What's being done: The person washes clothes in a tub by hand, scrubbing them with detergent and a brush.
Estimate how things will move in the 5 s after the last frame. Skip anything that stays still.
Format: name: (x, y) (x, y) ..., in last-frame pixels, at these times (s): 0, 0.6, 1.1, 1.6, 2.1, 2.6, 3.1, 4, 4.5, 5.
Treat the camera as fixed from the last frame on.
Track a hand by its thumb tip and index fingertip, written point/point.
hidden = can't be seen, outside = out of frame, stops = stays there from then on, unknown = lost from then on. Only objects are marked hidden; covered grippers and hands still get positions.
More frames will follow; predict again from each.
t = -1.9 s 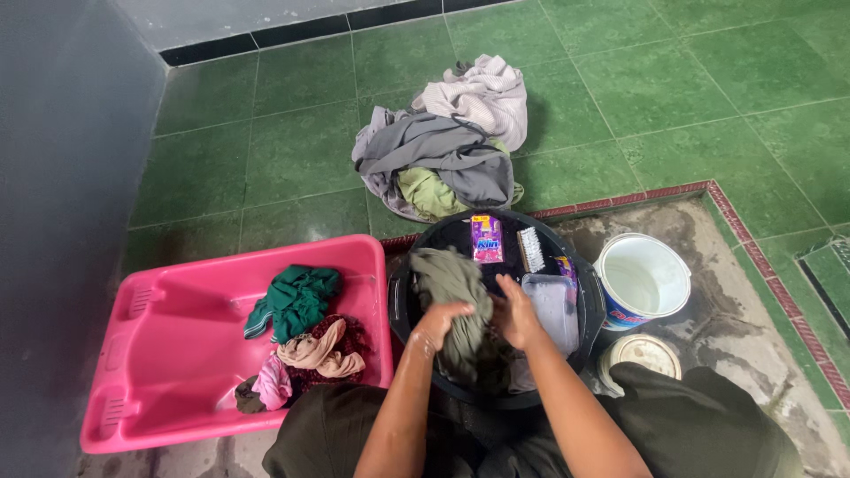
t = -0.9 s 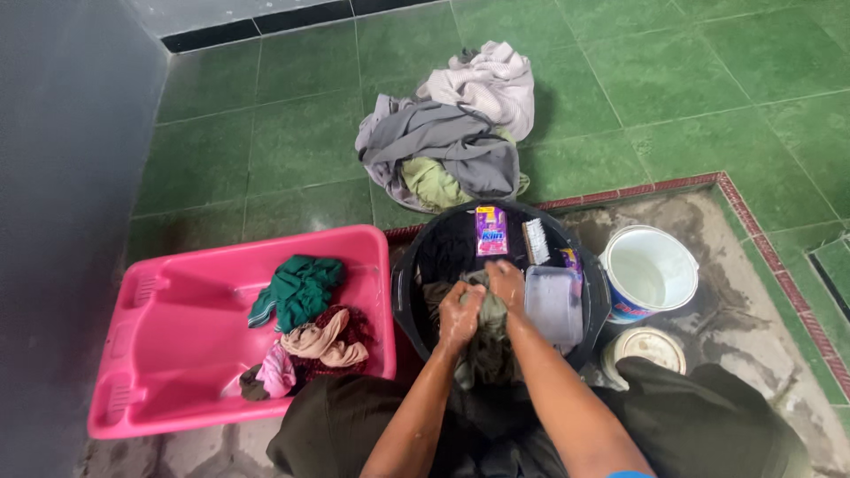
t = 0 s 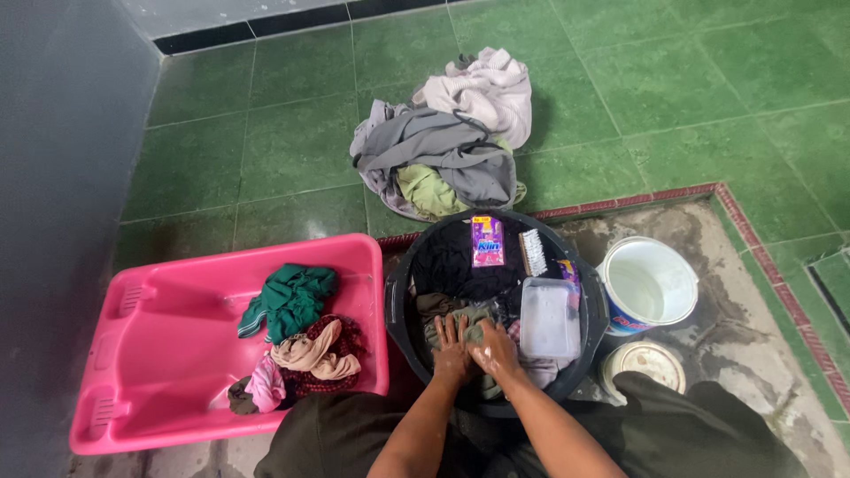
olive green garment: (467, 337) (476, 323) (485, 324) (462, 311) (495, 311) (479, 321) (475, 307) (486, 326) (488, 331) (490, 318)
left hand: (478, 363)/(471, 329) (480, 354)/(473, 321) (472, 331)/(453, 294) (447, 286)/(442, 276) (477, 312)/(471, 279) (433, 285)/(469, 288) (469, 300)/(471, 294) (460, 313)/(493, 319) (517, 346)/(509, 327) (473, 308)/(500, 310)
right hand: (470, 345)/(479, 321) (471, 320)/(489, 307) (487, 304)/(495, 285) (484, 364)/(496, 316) (472, 327)/(502, 272) (477, 354)/(496, 303) (478, 288)/(483, 272) (528, 289)/(488, 291) (475, 292)/(483, 286) (524, 269)/(478, 263)

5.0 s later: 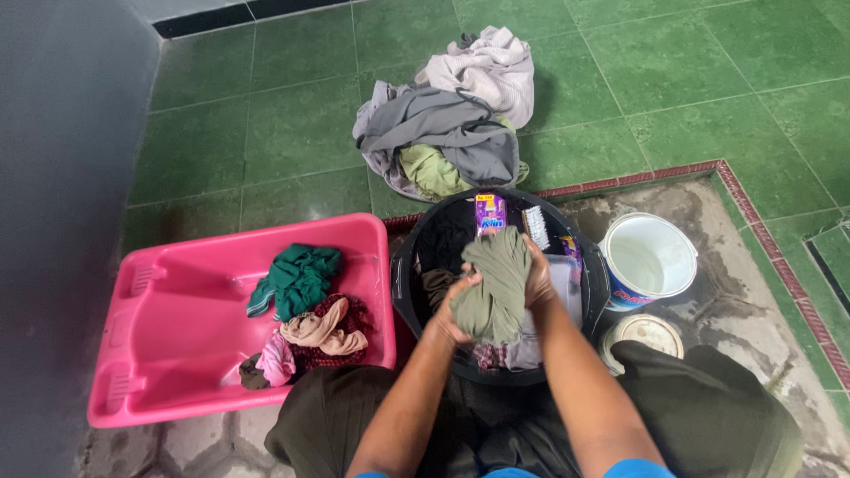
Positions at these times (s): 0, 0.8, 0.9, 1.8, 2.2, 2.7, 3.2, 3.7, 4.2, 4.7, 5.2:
olive green garment: (494, 285) (502, 306) (502, 304) (463, 267) (374, 264) (302, 283) (304, 326) stops
dark brown garment: (438, 284) (438, 284) (438, 284) (438, 284) (438, 284) (438, 284) (438, 284) (438, 284) (438, 284) (438, 284) (453, 301)
left hand: (477, 277)/(503, 279) (513, 304)/(497, 292) (503, 299)/(489, 291) (454, 260)/(431, 258) (351, 256)/(349, 259) (259, 279)/(251, 293) (245, 283)/(233, 296) (366, 245)/(348, 246) (452, 281)/(431, 273) (448, 304)/(423, 287) (440, 288)/(444, 290)
right hand: (527, 235)/(483, 231) (484, 267)/(481, 261) (489, 257)/(493, 255) (462, 276)/(480, 238) (367, 277)/(380, 231) (282, 294)/(283, 246) (265, 291)/(252, 259) (375, 253)/(373, 233) (468, 290)/(463, 267) (466, 314)/(459, 287) (480, 301)/(494, 289)

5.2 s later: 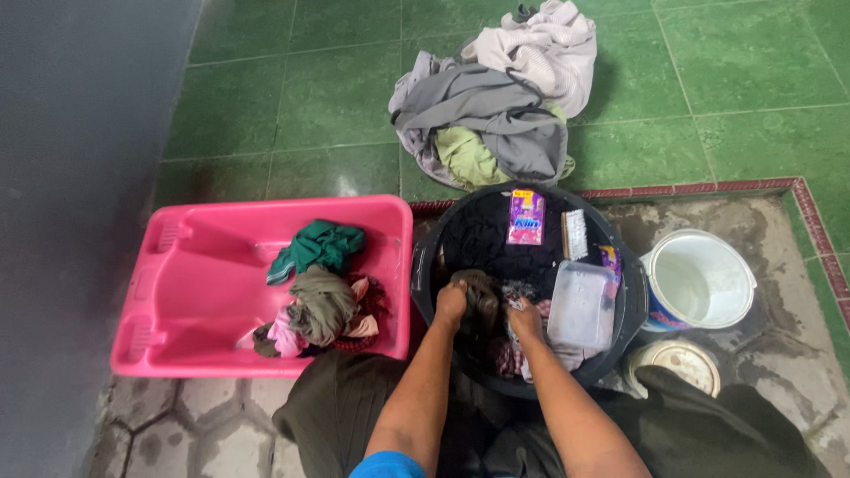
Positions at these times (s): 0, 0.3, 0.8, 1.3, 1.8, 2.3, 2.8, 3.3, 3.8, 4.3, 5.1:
small grey garment: hidden (474, 305) (467, 278) (480, 293) (489, 290) (505, 289) (491, 287) (512, 275) (502, 298) (496, 302) (485, 298)
dark brown garment: (475, 296) (492, 302) (479, 283) (463, 274) (460, 278) stops
left hand: (464, 281)/(467, 283) (468, 274)/(477, 278) (474, 284)/(447, 269) (486, 288)/(486, 285) (480, 270)/(487, 275) (492, 321)/(484, 314) (494, 298)/(499, 296) (491, 293)/(495, 272) (491, 316)/(490, 280) (486, 308)/(487, 285) (441, 271)/(452, 271)
right hand: (504, 300)/(520, 288) (511, 303)/(505, 279) (517, 305)/(523, 290) (482, 344)/(501, 298) (507, 310)/(515, 304) (524, 285)/(512, 271) (478, 332)/(491, 301) (523, 292)/(523, 261) (501, 314)/(506, 299) (505, 298)/(508, 304) (513, 311)/(517, 299)

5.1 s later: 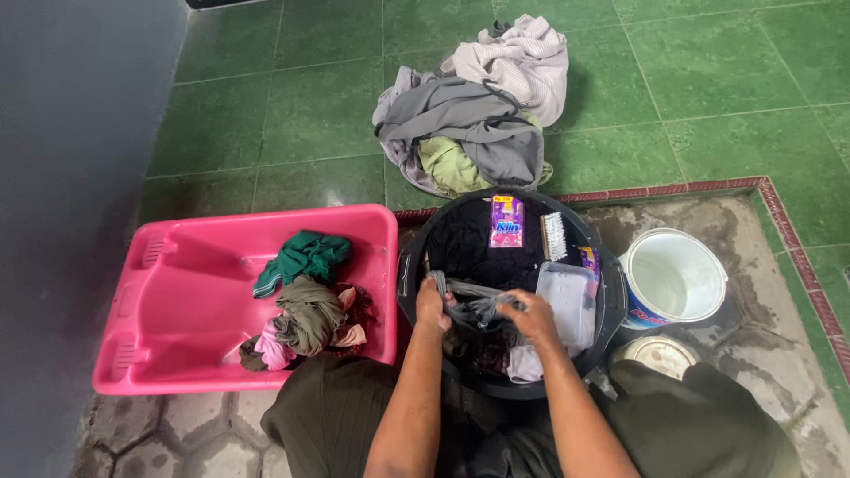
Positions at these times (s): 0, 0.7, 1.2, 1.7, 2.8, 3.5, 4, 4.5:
small grey garment: (474, 303) (475, 320) (489, 327) stops
purple detergent sachet: (506, 222) (506, 222) (506, 222) (509, 218) (519, 282) (520, 304) stops
left hand: (430, 276)/(440, 275) (460, 282)/(480, 293) (492, 260)/(485, 248) (501, 235)/(486, 226) (513, 283)/(511, 278) (516, 288)/(522, 283) (512, 279)/(518, 281) (515, 280)/(519, 283)
right hand: (500, 311)/(504, 300) (480, 286)/(484, 295) (511, 249)/(525, 232) (512, 232)/(535, 219) (522, 289)/(528, 279) (520, 298)/(532, 283) (525, 291)/(535, 277) (524, 286)/(532, 279)

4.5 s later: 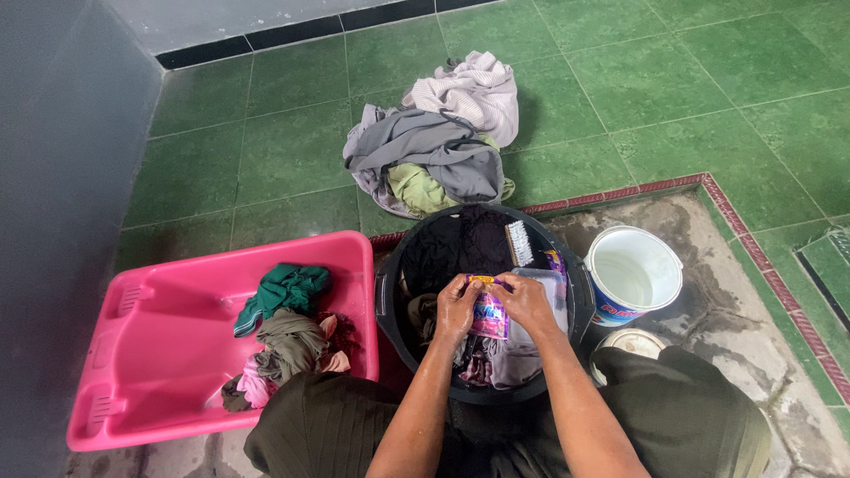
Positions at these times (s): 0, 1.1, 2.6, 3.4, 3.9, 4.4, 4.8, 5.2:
small grey garment: (465, 351) (465, 351) (466, 311) (465, 307) (455, 299) (453, 300) (460, 314) (460, 318)
purple detergent sachet: (487, 307) (479, 228) (470, 232) stops
left hand: (479, 282)/(484, 285) (468, 223)/(464, 219) (463, 332)/(457, 324) (458, 282)/(465, 274) (428, 291)/(459, 280) (402, 289)/(453, 273) (397, 285)/(409, 277) (449, 302)/(460, 304)
right hand: (489, 287)/(497, 281) (499, 239)/(495, 237) (487, 322)/(482, 332) (482, 276)/(482, 288) (460, 321)/(464, 291) (451, 315)/(476, 281) (479, 328)/(483, 314) (451, 283)/(465, 276)

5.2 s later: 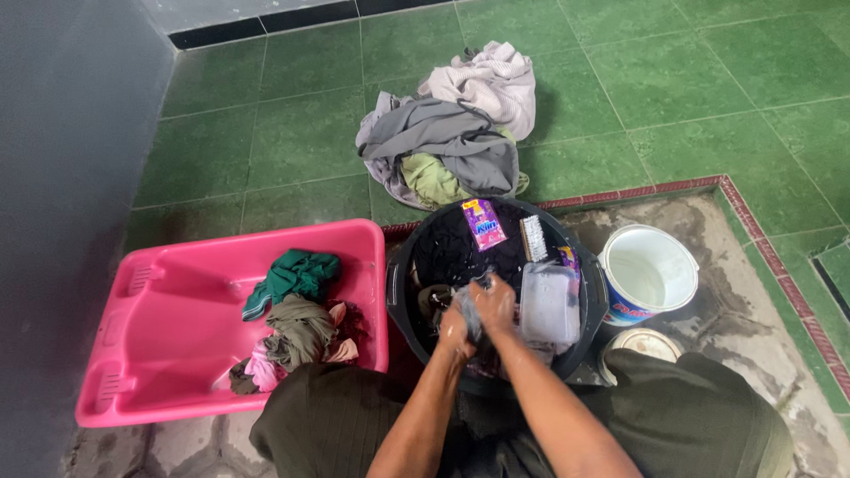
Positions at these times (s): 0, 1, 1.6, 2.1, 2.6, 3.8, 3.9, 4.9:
small grey garment: (470, 312) (456, 300) (462, 322) (474, 309) (480, 312) (485, 316) (487, 307) (470, 313)
left hand: (460, 295)/(470, 298) (414, 271)/(417, 259) (440, 290)/(452, 294) (457, 281)/(473, 272) (442, 287)/(449, 297) (473, 305)/(472, 292) (478, 326)/(477, 317) (455, 278)/(459, 280)
right hand: (465, 277)/(479, 270) (476, 322)/(480, 294) (461, 294)/(468, 298) (474, 300)/(472, 289) (501, 276)/(495, 275) (488, 297)/(488, 298) (504, 275)/(495, 274) (481, 288)/(489, 290)

